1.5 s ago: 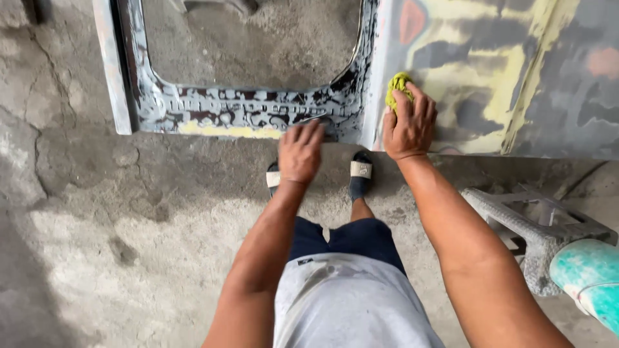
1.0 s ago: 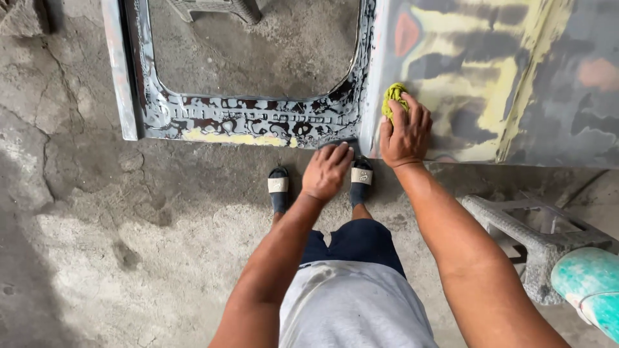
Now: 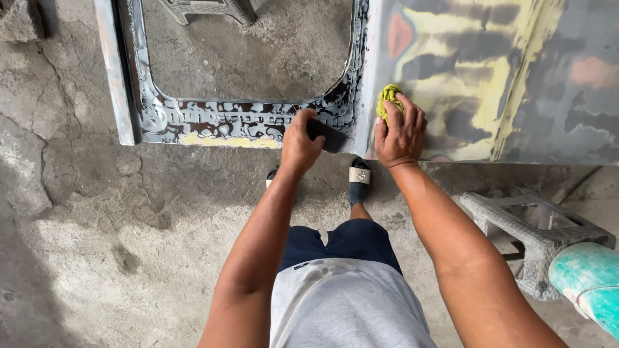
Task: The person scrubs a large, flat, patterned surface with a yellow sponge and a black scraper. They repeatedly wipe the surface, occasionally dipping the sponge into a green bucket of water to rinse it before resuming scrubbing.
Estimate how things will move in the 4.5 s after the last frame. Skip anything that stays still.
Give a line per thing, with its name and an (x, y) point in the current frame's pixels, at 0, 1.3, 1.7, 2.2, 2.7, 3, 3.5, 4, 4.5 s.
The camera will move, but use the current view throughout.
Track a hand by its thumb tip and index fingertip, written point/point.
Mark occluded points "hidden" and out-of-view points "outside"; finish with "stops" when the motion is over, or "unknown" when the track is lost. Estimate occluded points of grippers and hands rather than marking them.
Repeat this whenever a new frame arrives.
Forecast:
black sanding block: (326, 135) (325, 122) (331, 136) (333, 120) (328, 115) (329, 112) (327, 121) (330, 122) (333, 120)
left hand: (324, 141)/(319, 118) (330, 125)/(315, 103) (333, 140)/(330, 111) (332, 123)/(320, 97) (331, 124)/(325, 98) (333, 122)/(323, 97) (334, 136)/(330, 107) (334, 131)/(325, 101) (335, 131)/(326, 101)

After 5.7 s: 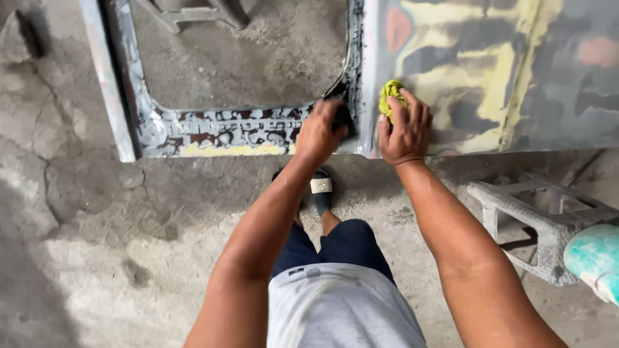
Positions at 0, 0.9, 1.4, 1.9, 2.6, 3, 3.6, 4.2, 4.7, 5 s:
black sanding block: (341, 118) (330, 120) (322, 128) (317, 124) (342, 127) (327, 121) (285, 128) (265, 146) (319, 138) (330, 136)
yellow sponge cloth: (391, 97) (395, 86) (399, 106) (393, 100) (393, 104) (392, 103) (352, 122) (344, 122) (432, 92) (362, 105)
left hand: (342, 119)/(333, 92) (327, 129)/(310, 105) (326, 127)/(308, 106) (331, 140)/(315, 115) (339, 126)/(323, 104) (337, 137)/(328, 112) (291, 135)/(271, 117) (269, 146)/(244, 136) (317, 139)/(300, 116) (331, 137)/(318, 112)
right hand: (387, 114)/(394, 93) (382, 116)/(388, 97) (385, 120)/(393, 99) (385, 123)/(393, 101) (384, 124)/(391, 103) (384, 123)/(391, 103) (353, 139)/(351, 122) (351, 135)/(340, 129) (426, 104)/(436, 91) (364, 120)/(361, 101)

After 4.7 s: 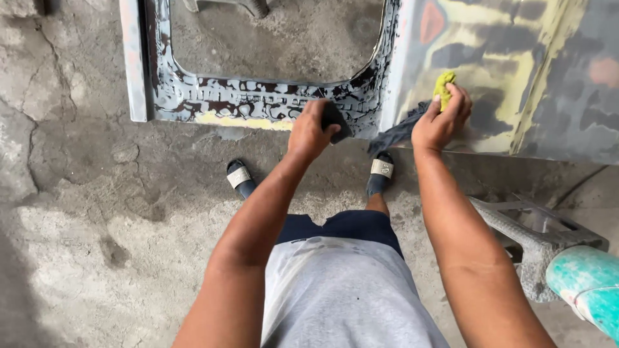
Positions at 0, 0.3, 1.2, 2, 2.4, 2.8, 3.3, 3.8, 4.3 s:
black sanding block: (334, 122) (343, 122) (348, 108) (353, 113) (356, 122) (337, 111) (337, 121) (356, 119) (338, 125)
yellow sponge cloth: (444, 88) (379, 93) (403, 86) (389, 93) stops
left hand: (331, 123)/(319, 98) (344, 123)/(335, 97) (355, 123)/(346, 95) (357, 131)/(351, 102) (355, 129)/(352, 98) (343, 126)/(337, 98) (341, 130)/(334, 102) (358, 132)/(357, 102) (338, 130)/(332, 103)
right hand: (437, 99)/(448, 87) (378, 108)/(379, 89) (380, 108)/(403, 84) (385, 111)/(389, 90) stops

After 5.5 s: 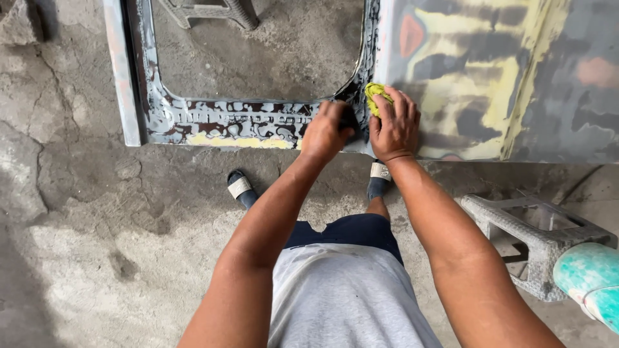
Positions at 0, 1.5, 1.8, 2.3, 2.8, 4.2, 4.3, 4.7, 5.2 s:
black sanding block: (346, 120) (319, 132) (319, 131) (333, 119) (329, 114) (337, 113) (349, 135) (341, 115) (350, 130)
yellow sponge cloth: (376, 98) (357, 106) (358, 103) (358, 102) (358, 104) (388, 96) (384, 97) (382, 101) (388, 97)
left hand: (350, 134)/(344, 105) (320, 136)/(305, 111) (318, 132)/(304, 106) (339, 130)/(329, 103) (338, 125)/(325, 100) (345, 128)/(335, 99) (347, 137)/(342, 106) (349, 131)/(341, 101) (349, 139)/(352, 110)
right hand: (375, 116)/(377, 94) (351, 116)/(358, 107) (358, 115)/(363, 97) (358, 113)/(361, 98) (357, 112)/(361, 98) (395, 101)/(402, 83) (388, 109)/(386, 88) (374, 118)/(380, 92) (382, 114)/(392, 89)

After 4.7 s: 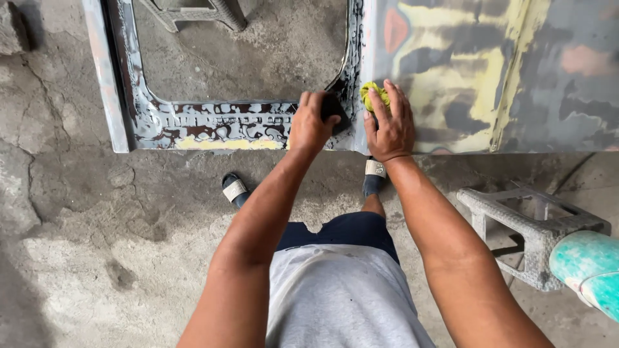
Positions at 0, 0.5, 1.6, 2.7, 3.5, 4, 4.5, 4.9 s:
black sanding block: (333, 112) (342, 127) (337, 119) (347, 116) (285, 117) (233, 135) (280, 129) (286, 126)
yellow sponge cloth: (373, 97) (379, 92) (380, 94) (379, 95) (342, 114) (295, 130) (361, 105) (361, 106)
left hand: (342, 128)/(333, 97) (341, 136)/(344, 106) (337, 138)/(337, 106) (345, 132)/(346, 102) (290, 120)/(268, 103) (239, 133)/(212, 122) (288, 135)/(270, 116) (300, 137)/(285, 116)
right hand: (366, 114)/(371, 87) (374, 109)/(382, 84) (374, 109)/(383, 85) (373, 109)/(382, 85) (347, 125)/(346, 116) (298, 133)/(295, 128) (361, 121)/(363, 101) (362, 121)/(365, 102)

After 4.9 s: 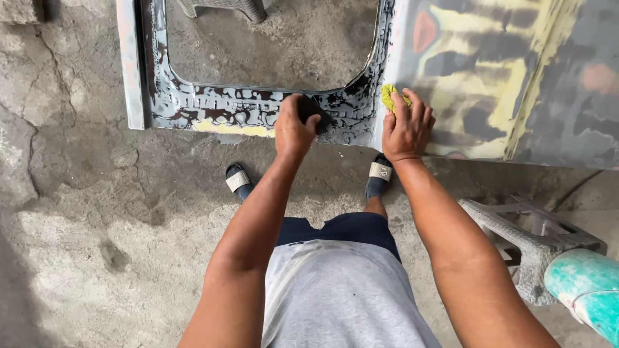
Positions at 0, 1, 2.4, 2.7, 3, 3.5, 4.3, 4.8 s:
black sanding block: (312, 113) (322, 117) (324, 118) (334, 120) (343, 119) (337, 113) (275, 126) (328, 136)
yellow sponge cloth: (391, 98) (395, 99) (395, 98) (394, 98) (396, 98) (394, 95) (314, 119) (381, 101)
left hand: (325, 125)/(313, 102) (330, 124)/(314, 101) (324, 123)/(313, 113) (334, 122)/(326, 114) (343, 124)/(339, 114) (341, 119)/(336, 114) (276, 126)/(265, 125) (321, 145)/(332, 137)
right hand: (389, 112)/(395, 93) (392, 113)/(399, 93) (391, 113)/(398, 94) (392, 113)/(398, 94) (392, 113)/(399, 93) (390, 113)/(397, 93) (312, 128)/(312, 122) (379, 116)/(379, 101)

